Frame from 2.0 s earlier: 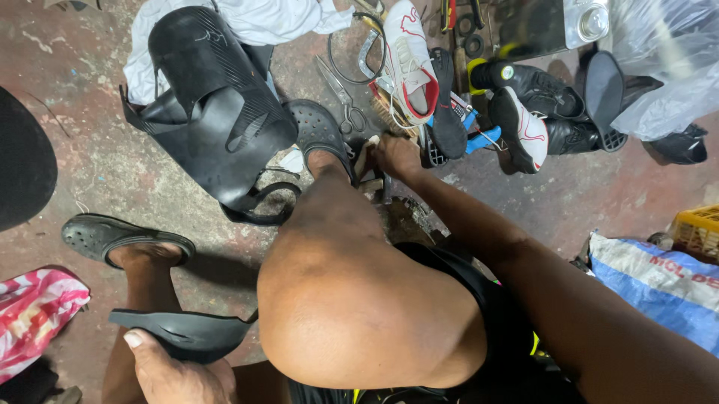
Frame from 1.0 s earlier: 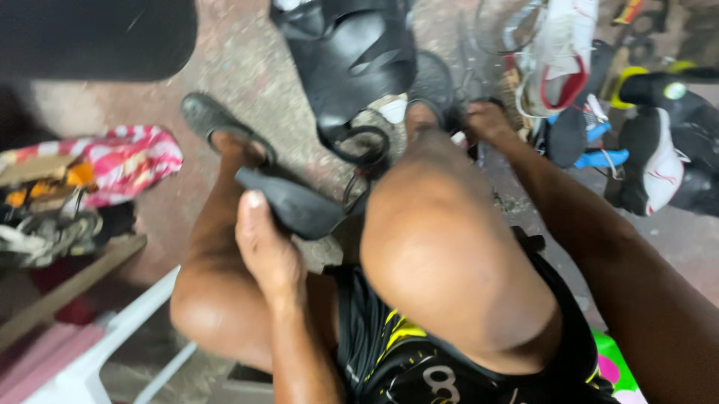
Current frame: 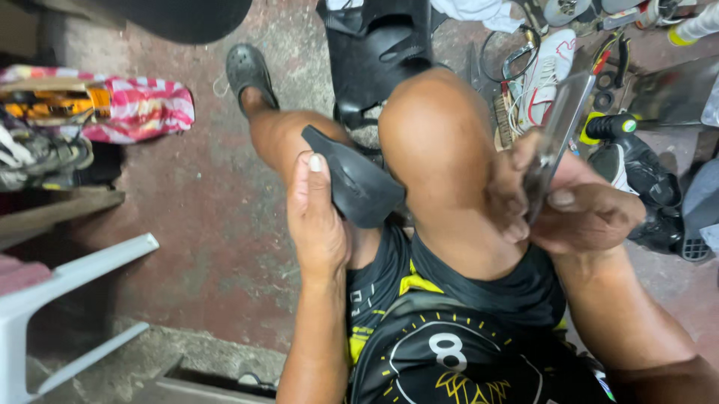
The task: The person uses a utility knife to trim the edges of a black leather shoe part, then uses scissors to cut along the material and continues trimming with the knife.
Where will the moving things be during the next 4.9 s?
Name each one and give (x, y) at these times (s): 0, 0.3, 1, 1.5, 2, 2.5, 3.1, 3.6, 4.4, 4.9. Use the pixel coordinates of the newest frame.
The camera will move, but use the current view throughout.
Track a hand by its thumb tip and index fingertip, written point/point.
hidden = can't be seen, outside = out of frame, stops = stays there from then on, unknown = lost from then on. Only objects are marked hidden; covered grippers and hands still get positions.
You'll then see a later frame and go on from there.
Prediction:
black leather shoe piece: (357, 182) (342, 185) (335, 184) (313, 201) (308, 202) (304, 204) (302, 202) (307, 191) (356, 227) (356, 227)
metal utility knife: (555, 144) (434, 173) (419, 153) (360, 203) (352, 204) (350, 196) (340, 209) (343, 203) (367, 201) (375, 204)
left hand: (314, 158)/(334, 155) (306, 177)/(327, 176) (279, 182)/(303, 175) (262, 198)/(285, 181) (251, 204)/(277, 199) (245, 205)/(274, 193) (250, 202)/(277, 201) (257, 184)/(276, 188) (331, 220)/(325, 229) (333, 224)/(313, 221)
right hand: (577, 203)/(527, 169) (475, 189)/(433, 197) (424, 172)/(419, 174) (380, 216)/(369, 214) (362, 229)/(342, 207) (370, 219)/(365, 220) (364, 230)/(367, 219) (363, 225)/(376, 216) (375, 224)/(381, 211) (380, 228)/(386, 214)

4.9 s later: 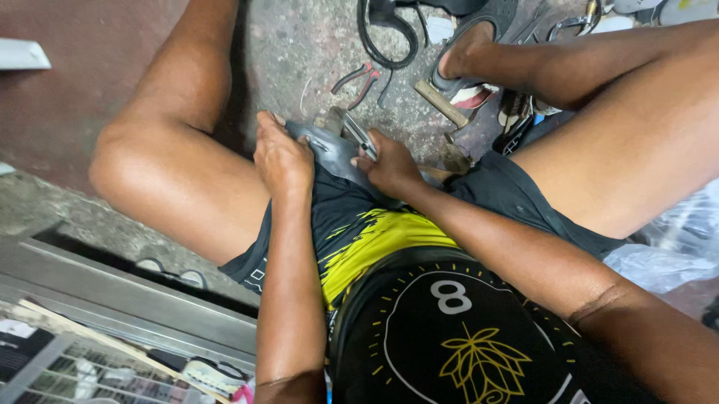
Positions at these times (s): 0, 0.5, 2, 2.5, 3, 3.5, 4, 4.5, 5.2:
black leather shoe piece: (331, 151) (337, 156) (342, 146) (335, 141) (341, 138) (342, 144) (338, 142) stops
metal utility knife: (359, 134) (354, 143) (345, 153) (339, 148) (343, 151) (355, 155) (347, 148) stops
left hand: (305, 137)/(282, 124) (327, 163)/(301, 145) (329, 153)/(304, 126) (336, 160)/(306, 125) stops
right hand: (355, 163)/(366, 150) (364, 157)/(369, 149) (365, 169)/(370, 158) (359, 161)/(358, 146) (359, 167)/(364, 155) (366, 171)/(369, 155) (360, 163)/(364, 158) (362, 167)/(366, 159) (356, 164)/(360, 170)

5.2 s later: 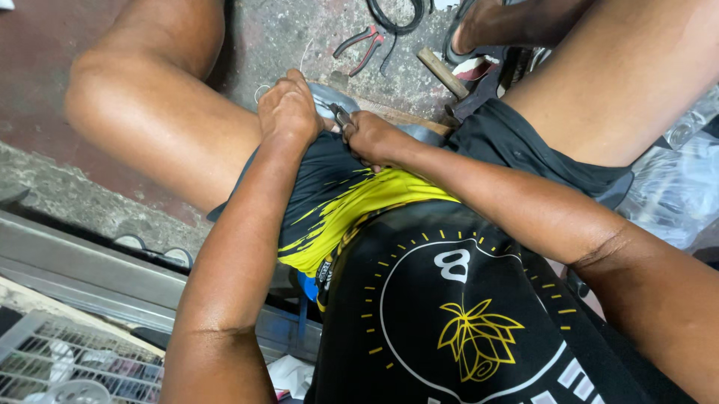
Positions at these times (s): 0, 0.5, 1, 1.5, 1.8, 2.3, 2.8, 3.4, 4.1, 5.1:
black leather shoe piece: (331, 103) (333, 104) (335, 102) (337, 99) (335, 97) (344, 100) (345, 101) (337, 99) (372, 13) (417, 2)
metal utility knife: (343, 118) (341, 118) (347, 111) (340, 109) (339, 108) (340, 113) (342, 114) (356, 47) outside outside
left hand: (331, 125)/(296, 85) (328, 121)/(293, 81) (326, 123)/(316, 73) (326, 117)/(306, 71) (324, 116)/(305, 72) (322, 117)/(302, 68) (325, 120)/(299, 66) (333, 128)/(304, 81) (371, 26)/outside (398, 1)/outside
right hand: (349, 130)/(353, 139) (347, 128)/(353, 125) (351, 120)/(358, 116) (353, 125)/(358, 120) (348, 127)/(356, 129) (338, 126)/(344, 140) (347, 121)/(346, 136) (349, 100)/(358, 74) (378, 41)/(394, 9) (415, 20)/(447, 13)

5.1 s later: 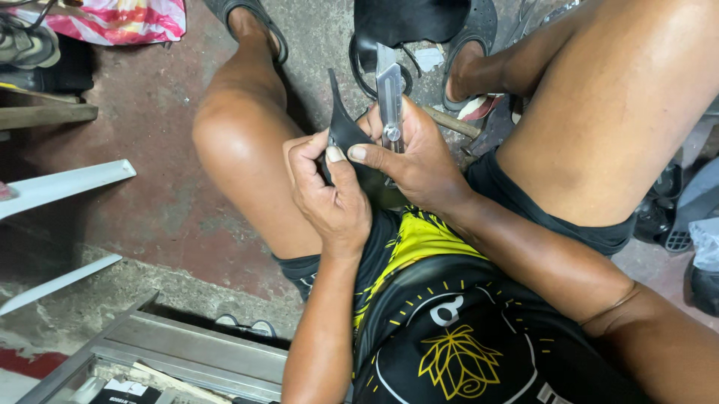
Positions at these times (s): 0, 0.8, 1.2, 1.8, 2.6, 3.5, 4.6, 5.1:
black leather shoe piece: (351, 140) (387, 116) (392, 114) (363, 141) (333, 180) (336, 172) stops
metal utility knife: (391, 103) (449, 82) (437, 86) (395, 100) (337, 145) (345, 179) stops
left hand: (333, 147)/(330, 137) (355, 129)/(370, 115) (370, 116)/(380, 125) (342, 123)/(341, 120) (315, 174)/(299, 168) (319, 170)/(301, 163) (322, 167)/(306, 161) (321, 165)/(309, 162)
right hand: (352, 152)/(378, 137) (404, 128)/(430, 111) (404, 117)/(419, 95) (371, 132)/(381, 115) (343, 158)/(350, 149) (353, 189)/(360, 181) (364, 191)/(364, 173) (353, 181)/(360, 181)

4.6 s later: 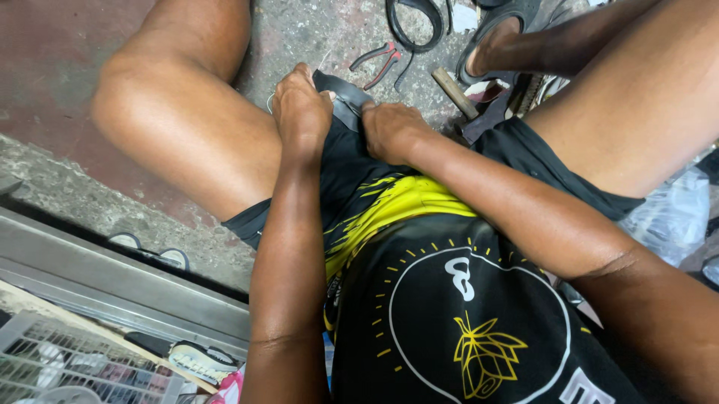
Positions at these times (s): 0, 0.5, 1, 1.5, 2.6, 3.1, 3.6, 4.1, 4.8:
black leather shoe piece: (346, 101) (340, 98) (343, 94) (351, 99) (446, 45) (485, 35) (448, 11) (434, 41) (403, 77)
metal utility knife: (355, 109) (356, 109) (362, 100) (364, 106) outside outside (509, 7) outside (459, 24)
left hand: (328, 93)/(310, 79) (324, 90)/(311, 82) (327, 85)/(314, 73) (328, 87)/(315, 65) (426, 10)/(411, 10) (477, 43)/outside (443, 49)/(427, 30) (434, 62)/(413, 51) (379, 81)/(374, 80)
right hand: (372, 135)/(374, 116) (364, 120)/(369, 123) (370, 119)/(370, 105) (379, 126)/(379, 114) (452, 62)/(477, 17) (483, 47)/(505, 16) (465, 57)/(483, 28) (443, 50)/(469, 32) (415, 75)/(441, 60)

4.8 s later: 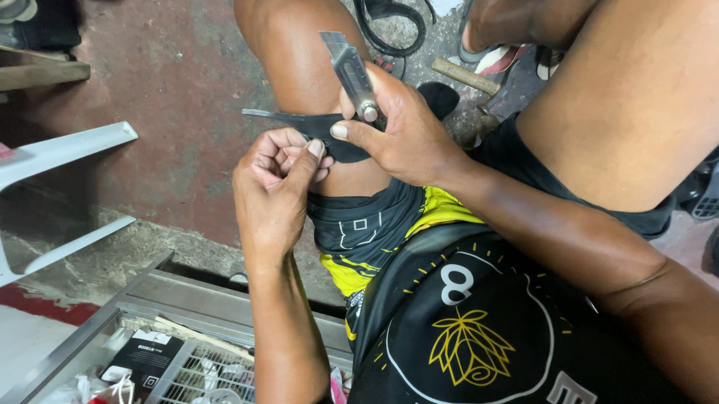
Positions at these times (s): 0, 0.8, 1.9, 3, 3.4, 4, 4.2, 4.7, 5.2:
black leather shoe piece: (328, 135) (339, 135) (358, 86) (342, 87) (344, 84) (332, 78) (330, 76) (332, 86) (326, 88)
metal utility knife: (354, 79) (340, 63) (434, 39) (401, 64) (401, 95) (390, 77) (384, 80) (382, 99) (379, 94)
left hand: (314, 142)/(310, 143) (318, 141)/(284, 122) (331, 136)/(319, 137) (329, 142)/(320, 138) (342, 151)/(324, 151) (330, 144)/(327, 144) (329, 142)/(326, 143) (344, 146)/(327, 151) (320, 148)/(323, 157)
right hand: (333, 131)/(349, 113) (335, 121)/(347, 97) (377, 121)/(416, 75) (355, 127)/(384, 99) (356, 137)/(381, 99) (344, 135)/(372, 90) (341, 134)/(369, 91) (355, 141)/(371, 102) (345, 140)/(364, 111)

